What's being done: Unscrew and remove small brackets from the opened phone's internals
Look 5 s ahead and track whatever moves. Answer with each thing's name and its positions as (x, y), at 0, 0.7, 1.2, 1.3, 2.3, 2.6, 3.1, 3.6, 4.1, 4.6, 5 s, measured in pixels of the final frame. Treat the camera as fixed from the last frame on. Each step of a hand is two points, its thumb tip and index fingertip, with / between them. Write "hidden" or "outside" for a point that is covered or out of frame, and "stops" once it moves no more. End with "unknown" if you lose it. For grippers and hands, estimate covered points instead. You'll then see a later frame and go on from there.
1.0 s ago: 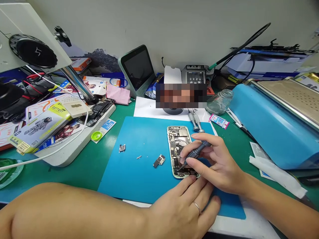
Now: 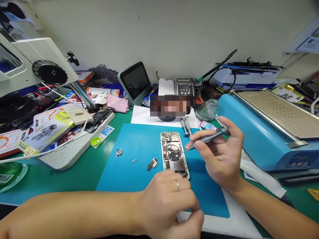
gray precision screwdriver: (207, 139) (207, 143) (203, 145) (201, 146) (199, 147) (198, 150) (186, 158) (184, 158) (182, 159) (179, 164) (176, 166)
left hand: (200, 207)/(191, 215) (177, 162)/(174, 156) (177, 163)/(177, 160) (176, 162)/(178, 161) (176, 164)/(177, 159) (167, 164)/(169, 165) (168, 167)/(166, 169) (168, 167)/(168, 169) (168, 167)/(167, 168) (165, 166)/(164, 169) (165, 175)/(161, 178)
right hand: (198, 142)/(219, 118) (196, 146)/(217, 123) (193, 149)/(210, 125) (191, 149)/(208, 125) (190, 149)/(206, 125) (189, 154)/(205, 131) (181, 162)/(181, 143) (178, 163)/(176, 146) (178, 164)/(175, 147) (184, 165)/(172, 148) (180, 164)/(171, 150)

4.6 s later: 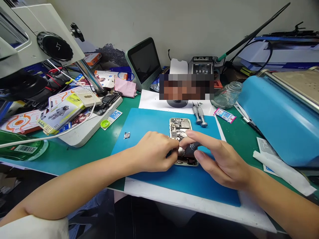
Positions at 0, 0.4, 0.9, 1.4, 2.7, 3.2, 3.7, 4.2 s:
left hand: (173, 152)/(172, 155) (174, 161)/(169, 163) (172, 165)/(166, 165) (172, 164)/(167, 162) (172, 161)/(166, 159) (172, 161)/(166, 159) (172, 154)/(165, 154) (172, 147)/(166, 150)
right hand: (196, 151)/(185, 131) (192, 150)/(184, 133) (189, 154)/(180, 139) (192, 153)/(188, 142) (197, 150)/(189, 140) (192, 151)/(188, 142) (191, 152)/(188, 141) (194, 154)/(188, 143)

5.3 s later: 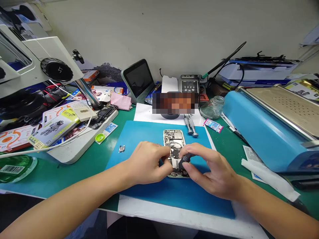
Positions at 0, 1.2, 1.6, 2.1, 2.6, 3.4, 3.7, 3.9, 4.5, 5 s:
gray precision screwdriver: (185, 160) (180, 159) (180, 159) (181, 157) (183, 154) (193, 146) (195, 142) stops
left hand: (166, 162)/(162, 164) (166, 160)/(161, 162) (166, 160)/(161, 163) (165, 160)/(161, 164) (166, 161)/(166, 165) (173, 163)/(175, 161) (177, 164)/(179, 165) (176, 161)/(177, 167) (175, 159)/(178, 163) (175, 158)/(176, 161)
right hand: (187, 164)/(184, 150) (182, 162)/(181, 148) (181, 161)/(180, 148) (183, 160)/(182, 146) (185, 156)/(187, 140) (193, 148)/(203, 136) (196, 141)/(204, 127) stops

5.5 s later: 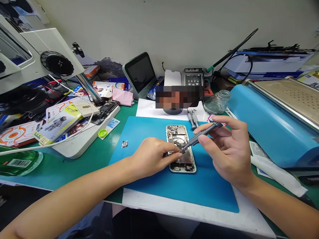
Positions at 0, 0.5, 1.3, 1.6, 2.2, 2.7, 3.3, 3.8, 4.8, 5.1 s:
gray precision screwdriver: (200, 135) (199, 137) (198, 136) (198, 136) (198, 136) (197, 136) (195, 143) (183, 150) (175, 155) (174, 159)
left hand: (180, 155)/(180, 158) (180, 155)/(181, 157) (179, 156)/(180, 156) (179, 155)/(180, 157) (179, 155)/(179, 157) (182, 157)/(178, 154) (179, 200)/(175, 172) (190, 196)/(176, 165) (188, 192)/(176, 164) (187, 192)/(177, 165)
right hand: (200, 136)/(212, 122) (200, 136)/(211, 121) (199, 136)/(211, 122) (199, 135)/(210, 122) (196, 137)/(208, 122) (197, 136)/(209, 122) (192, 148)/(203, 130) (183, 154)/(183, 138) (178, 160)/(175, 147) (181, 159)/(171, 148)

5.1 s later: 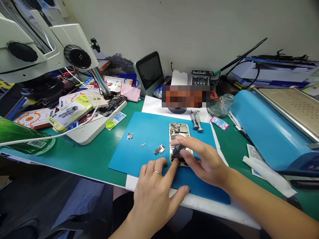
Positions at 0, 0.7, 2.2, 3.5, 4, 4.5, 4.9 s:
gray precision screwdriver: (177, 150) (178, 151) (178, 153) (178, 151) (176, 154) (185, 144) (195, 137)
right hand: (183, 152)/(176, 140) (187, 150)/(175, 142) (181, 151)/(173, 142) (179, 151)/(174, 141) (179, 155)/(172, 147) (184, 150)/(183, 137) (190, 140)/(196, 123)

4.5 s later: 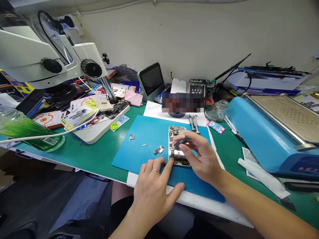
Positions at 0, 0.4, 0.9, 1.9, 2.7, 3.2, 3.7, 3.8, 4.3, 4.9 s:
gray precision screwdriver: (180, 143) (189, 137) (189, 139) (187, 142) (189, 143) (188, 145) (186, 144) (186, 144) (183, 151) (182, 153)
left hand: (179, 179)/(173, 158) (179, 178)/(173, 157) (179, 178)/(172, 159) (179, 178)/(176, 160) (173, 174)/(173, 158) stops
right hand: (180, 148)/(178, 136) (186, 140)/(190, 125) (184, 143)/(189, 130) (182, 147)/(186, 134) (183, 147)/(188, 135) (182, 149)/(187, 138) (181, 148)/(182, 140) (180, 148)/(180, 144) (184, 153)/(183, 144) (181, 154)/(181, 148)

